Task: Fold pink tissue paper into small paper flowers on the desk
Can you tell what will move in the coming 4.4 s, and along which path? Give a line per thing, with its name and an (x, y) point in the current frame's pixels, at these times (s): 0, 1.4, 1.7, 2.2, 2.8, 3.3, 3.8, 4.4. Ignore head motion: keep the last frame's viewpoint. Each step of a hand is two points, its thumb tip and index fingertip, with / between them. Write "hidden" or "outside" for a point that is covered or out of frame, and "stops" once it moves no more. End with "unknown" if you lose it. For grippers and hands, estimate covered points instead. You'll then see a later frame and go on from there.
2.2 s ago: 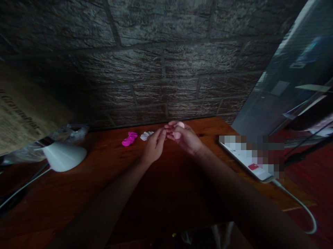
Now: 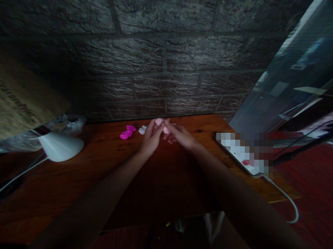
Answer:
light pink tissue paper: (162, 126) (165, 130) (167, 131) (165, 130) (165, 129) (166, 128) (165, 128) (162, 131)
left hand: (163, 122)/(164, 122) (172, 127)/(177, 133) (173, 129)/(178, 130) (176, 131)/(171, 144) (169, 124)/(173, 128) (166, 123)/(174, 127) (172, 127)/(177, 131) (168, 128)/(174, 132)
right hand: (163, 121)/(163, 134) (158, 142)/(156, 140) (159, 142)/(160, 148) (163, 142)/(159, 141) (162, 137)/(163, 144) (157, 138)/(161, 142) (156, 139)/(161, 148) (160, 145)/(159, 149)

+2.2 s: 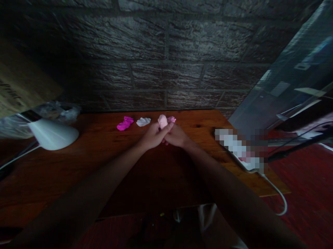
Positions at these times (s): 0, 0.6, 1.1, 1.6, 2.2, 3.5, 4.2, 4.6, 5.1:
left hand: (175, 124)/(169, 137) (168, 117)/(172, 121) (165, 115)/(173, 120) (171, 119)/(176, 124) (167, 120)/(173, 125) (166, 119)/(173, 118) (165, 115)/(174, 119) (166, 115)/(174, 118) (163, 113)/(171, 115)
right hand: (162, 135)/(157, 133) (160, 130)/(162, 136) (156, 130)/(160, 135) (154, 131)/(159, 141) (158, 138)/(157, 142) (161, 129)/(156, 133) (156, 129)/(155, 137) stops

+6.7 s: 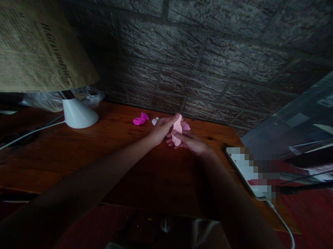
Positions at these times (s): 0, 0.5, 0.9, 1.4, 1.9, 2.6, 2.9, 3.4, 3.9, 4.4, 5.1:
light pink tissue paper: (177, 130) (177, 129) (177, 129) (178, 132) (176, 133) (185, 135) (186, 136) (186, 135) (191, 130) (188, 129) (179, 126)
left hand: (180, 114)/(184, 124) (183, 118)/(186, 124) (181, 115)/(184, 120) (185, 119)/(186, 121) (182, 115)/(183, 126) (189, 133)/(183, 141) (190, 134)/(186, 143) (189, 135)/(186, 143) (193, 138)/(192, 143) (191, 134)/(189, 141) (178, 114)/(187, 130)
right hand: (171, 132)/(168, 136) (171, 132)/(168, 137) (170, 133)/(167, 137) (181, 124)/(177, 130) (181, 123)/(180, 120) (189, 117)/(186, 123) (190, 116)/(190, 123) (183, 123)/(182, 129) (189, 118)/(186, 124) (185, 121)/(185, 126) (185, 123)/(178, 118)

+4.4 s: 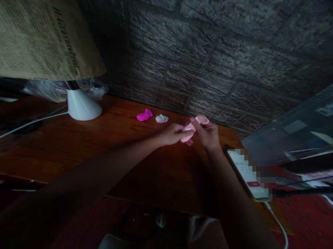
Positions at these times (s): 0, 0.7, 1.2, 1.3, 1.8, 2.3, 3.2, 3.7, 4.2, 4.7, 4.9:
light pink tissue paper: (193, 128) (183, 124) (185, 125) (185, 126) (188, 124) (185, 126) (186, 122) (184, 127) (183, 127) (183, 126) (185, 130)
left hand: (195, 133)/(193, 139) (183, 112)/(191, 128) (191, 123)/(191, 131) (191, 124)/(191, 132) (189, 122)/(188, 126) (187, 124)/(187, 126) (188, 120)/(186, 121) (188, 119)/(188, 122) (190, 126)/(184, 126) (188, 126)/(184, 127) (188, 132)/(190, 129)
right hand: (191, 119)/(190, 125) (191, 121)/(183, 116) (191, 121)/(187, 121) (190, 121)/(187, 121) (190, 120)/(191, 116) (187, 124)/(185, 117) (189, 119)/(183, 122) (185, 125)/(184, 121) (185, 128)/(183, 121) (195, 114)/(177, 126) (190, 118)/(179, 130)

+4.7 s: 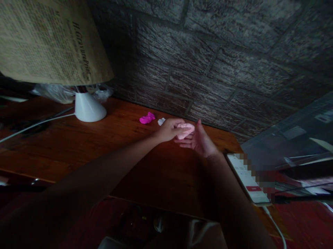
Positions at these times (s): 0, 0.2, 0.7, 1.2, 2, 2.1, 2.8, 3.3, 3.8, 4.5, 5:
light pink tissue paper: (185, 130) (187, 134) (190, 131) (191, 129) (194, 132) (194, 133) (190, 134) (190, 136) (189, 129) (189, 125) (190, 128)
left hand: (190, 130)/(186, 131) (190, 136)/(192, 133) (191, 128)/(192, 124) (191, 129)/(194, 122) (194, 128)/(192, 136) (194, 128)/(191, 138) (194, 129)/(191, 138) (193, 132)/(184, 139) (190, 126)/(184, 134) (190, 123)/(187, 129) (190, 123)/(189, 130)
right hand: (197, 119)/(179, 130) (192, 122)/(181, 133) (189, 127)/(185, 128) (192, 122)/(185, 135) (200, 119)/(188, 135) (197, 120)/(190, 137) (200, 119)/(194, 139) (196, 122)/(195, 139) (189, 125)/(188, 137) (189, 125)/(182, 136) (191, 123)/(182, 138)

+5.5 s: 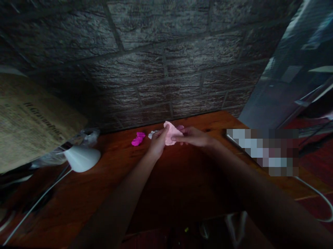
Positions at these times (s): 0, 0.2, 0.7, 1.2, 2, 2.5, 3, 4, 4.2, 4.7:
light pink tissue paper: (172, 133) (171, 135) (170, 134) (169, 135) (169, 134) (169, 134) (172, 132) (178, 130) (178, 131) (180, 129)
left hand: (170, 124)/(174, 130) (172, 126)/(173, 129) (168, 123)/(170, 123) (165, 121)/(168, 125) (169, 123)/(171, 123) (172, 126)/(174, 128) (173, 126)/(176, 127) (180, 133)/(178, 137) (180, 133)/(179, 137) (180, 133)/(181, 137)
right hand: (171, 138)/(176, 143) (170, 138)/(179, 147) (170, 134)/(177, 148) (168, 137)/(171, 145) (171, 128)/(171, 138) (170, 134)/(171, 139) (171, 131)/(172, 135) (171, 131)/(174, 134) (172, 131)/(174, 133) (172, 132)/(175, 132)

